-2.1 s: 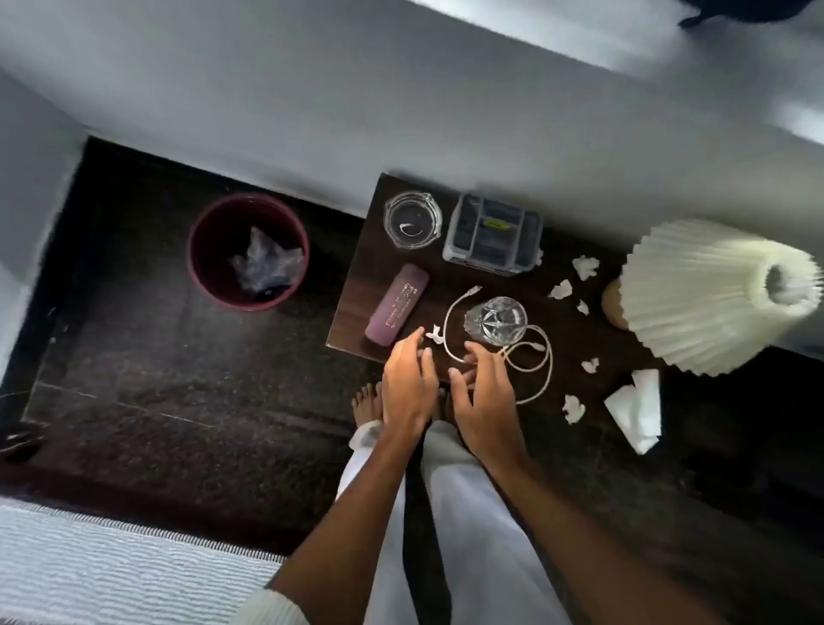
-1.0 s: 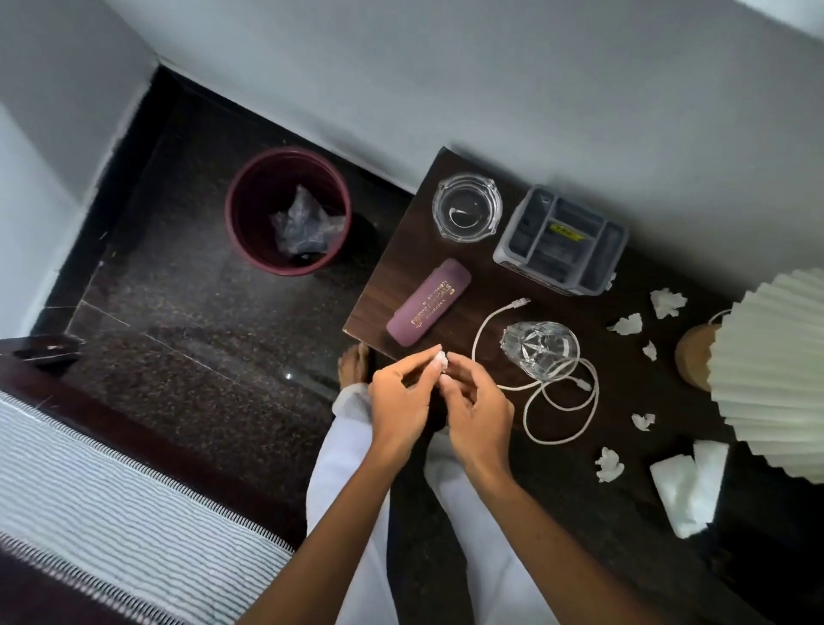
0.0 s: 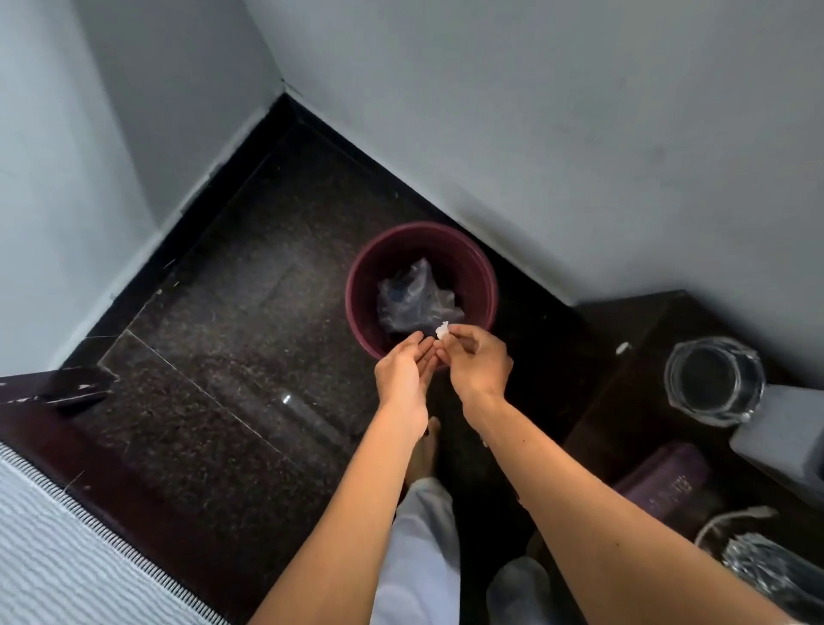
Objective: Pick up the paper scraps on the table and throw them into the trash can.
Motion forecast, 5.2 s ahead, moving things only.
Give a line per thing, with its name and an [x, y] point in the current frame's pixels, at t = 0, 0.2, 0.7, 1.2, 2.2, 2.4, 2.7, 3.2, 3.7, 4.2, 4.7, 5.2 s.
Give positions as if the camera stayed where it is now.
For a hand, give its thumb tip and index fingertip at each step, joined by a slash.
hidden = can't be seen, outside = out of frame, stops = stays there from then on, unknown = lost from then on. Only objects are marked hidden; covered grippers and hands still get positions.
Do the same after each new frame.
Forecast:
crumpled white paper scrap: outside outside outside outside outside outside outside outside [534, 450] [453, 343] hidden hidden
left hand: [418, 346]/[423, 335] [418, 349]/[423, 338] [466, 404]/[468, 386] outside/[720, 620] outside outside outside outside [529, 450]/[533, 448] [432, 353]/[442, 342] [418, 348]/[424, 338] [514, 414]/[524, 398]
right hand: [448, 337]/[445, 324] [451, 343]/[449, 326] [495, 402]/[497, 383] outside outside outside outside outside [535, 460]/[534, 445] [458, 349]/[459, 335] [453, 359]/[458, 338] [548, 428]/[557, 406]

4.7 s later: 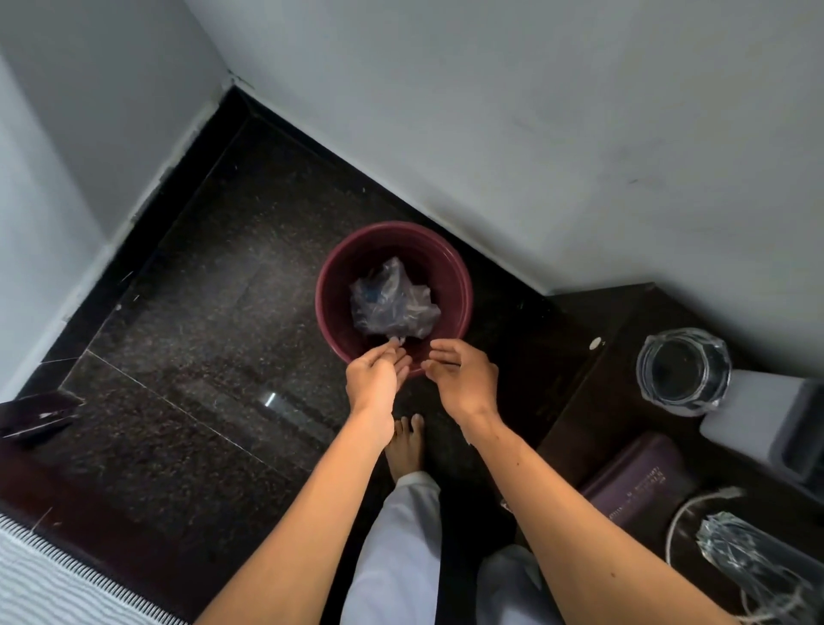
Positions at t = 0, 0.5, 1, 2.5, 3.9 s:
crumpled white paper scrap: outside outside outside outside [458, 409]
left hand: [393, 356]/[399, 345] [491, 424]/[500, 406] outside/[750, 624] outside [450, 410]/[446, 396]
right hand: [430, 364]/[433, 342] [526, 434]/[533, 411] outside outside [465, 413]/[461, 408]

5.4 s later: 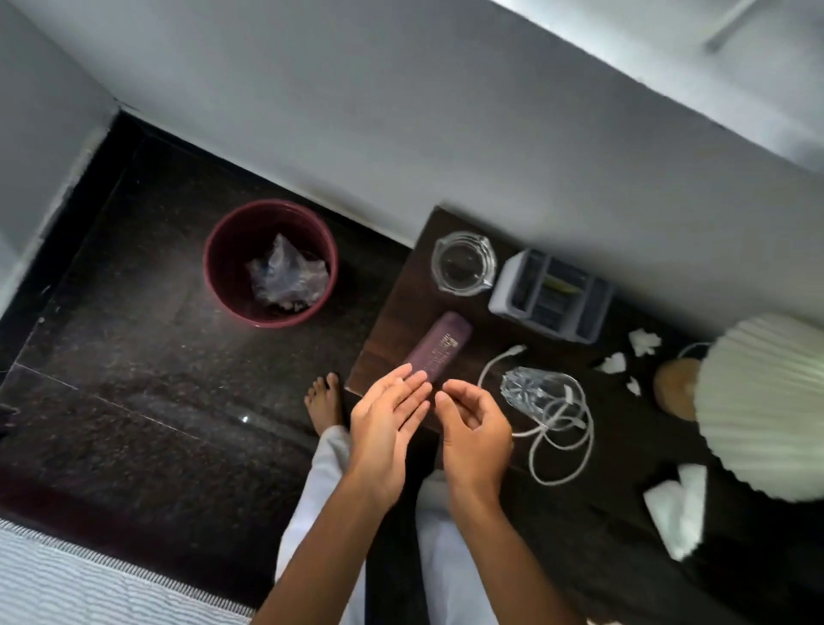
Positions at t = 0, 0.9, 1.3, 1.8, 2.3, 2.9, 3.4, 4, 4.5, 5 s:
tiny white paper scrap: [633, 387] [633, 387] [632, 384] [624, 408] [618, 400] [398, 320] [284, 280] [281, 284] hidden hidden
left hand: [402, 383]/[412, 367] [612, 411]/[620, 397] [606, 415]/[619, 401] [614, 412]/[625, 391] [622, 407]/[621, 386] [391, 313]/[403, 321] [261, 282]/[280, 278] [231, 279]/[253, 278] [241, 285]/[255, 280] [381, 315]/[397, 302]
right hand: [441, 396]/[449, 384] [632, 410]/[640, 403] [622, 388]/[633, 380] [631, 411]/[630, 405] [635, 396]/[622, 396] [401, 335]/[401, 312] [282, 283]/[283, 274] [279, 290]/[283, 273] [286, 300]/[290, 284] [405, 328]/[406, 316]

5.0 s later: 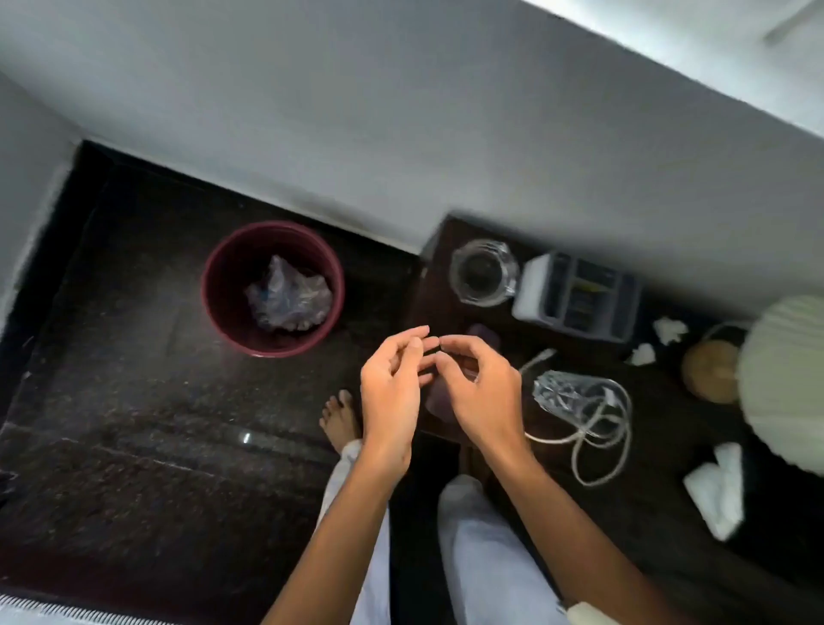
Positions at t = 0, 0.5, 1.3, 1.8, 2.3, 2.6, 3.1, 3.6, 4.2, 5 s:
crumpled white paper scrap: [641, 354] [641, 354] [632, 363] [680, 365] [521, 326] [362, 309] [274, 295] hidden hidden hidden
left hand: [414, 345]/[430, 330] [677, 376]/[693, 368] [656, 349]/[668, 342] [674, 361]/[677, 347] [519, 334]/[520, 323] [359, 314]/[358, 304] [274, 318]/[265, 313] [301, 321]/[301, 314] [583, 346]/[598, 342] [660, 372]/[656, 325]
right hand: [441, 355]/[439, 342] [694, 393]/[693, 378] [633, 365]/[630, 356] [682, 374]/[693, 354] [530, 334]/[528, 323] [372, 308]/[369, 301] [295, 305]/[290, 293] [330, 315]/[320, 305] [627, 369]/[622, 353] [656, 355]/[697, 329]

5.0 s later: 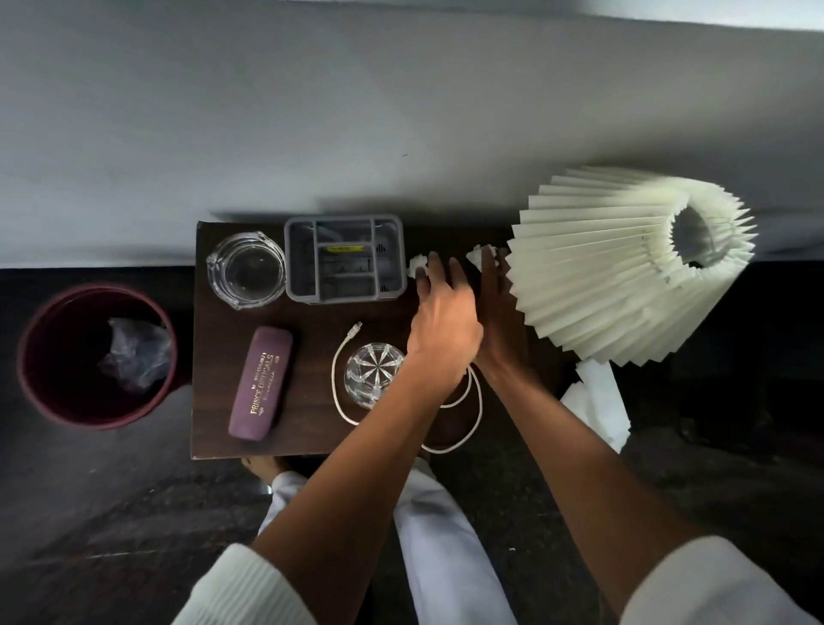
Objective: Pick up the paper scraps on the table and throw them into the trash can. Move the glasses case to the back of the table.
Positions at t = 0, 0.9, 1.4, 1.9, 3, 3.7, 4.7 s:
crumpled white paper scrap: [480, 256] [486, 321] [385, 304] [134, 333] [71, 370] hidden hidden
crumpled white paper scrap: [417, 265] [367, 279] [338, 287] [166, 327] [81, 374] [144, 388] [113, 387]
left hand: [462, 309]/[448, 260] [444, 287]/[457, 274] [329, 288]/[318, 281] [122, 345]/[116, 332] [18, 377]/[19, 380] [60, 405]/[59, 393] [260, 403]/[223, 364]
right hand: [461, 292]/[494, 248] [470, 326]/[473, 315] [386, 307]/[393, 283] [119, 323]/[134, 331] [60, 371]/[64, 358] [116, 380]/[112, 362] [281, 402]/[286, 366]

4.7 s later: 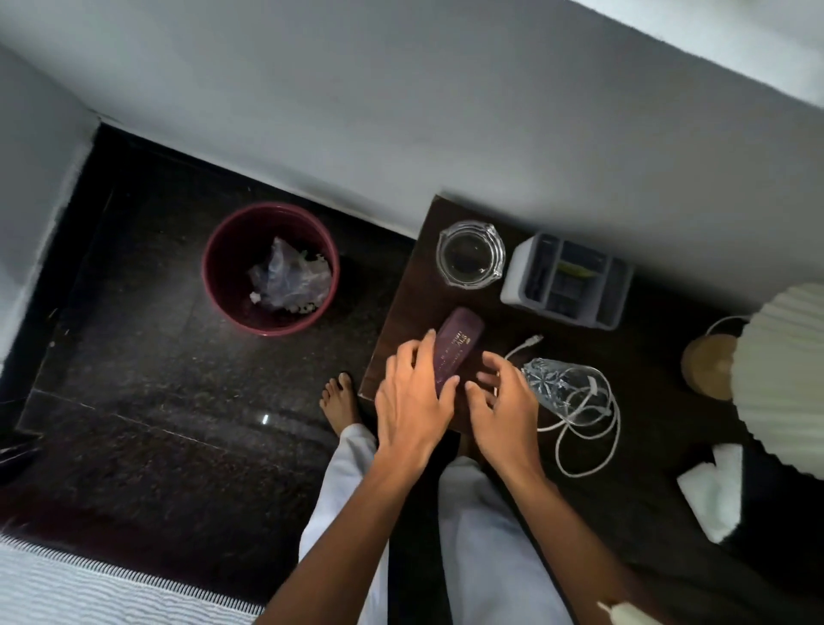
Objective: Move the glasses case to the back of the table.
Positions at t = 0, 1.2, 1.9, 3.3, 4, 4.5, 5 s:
purple glasses case: [451, 349] [446, 349] [679, 368] [651, 340] [651, 331] [650, 331] [660, 334]
left hand: [456, 376]/[430, 329] [409, 339]/[393, 324] [621, 338]/[601, 321] [640, 341]/[607, 325] [633, 341]/[606, 321] [634, 344]/[599, 326] [667, 366]/[612, 341]
right hand: [473, 382]/[482, 352] [472, 361]/[489, 329] [730, 398]/[709, 379] [668, 349]/[665, 348] [661, 339]/[657, 341] [662, 338]/[654, 342] [665, 359]/[648, 369]

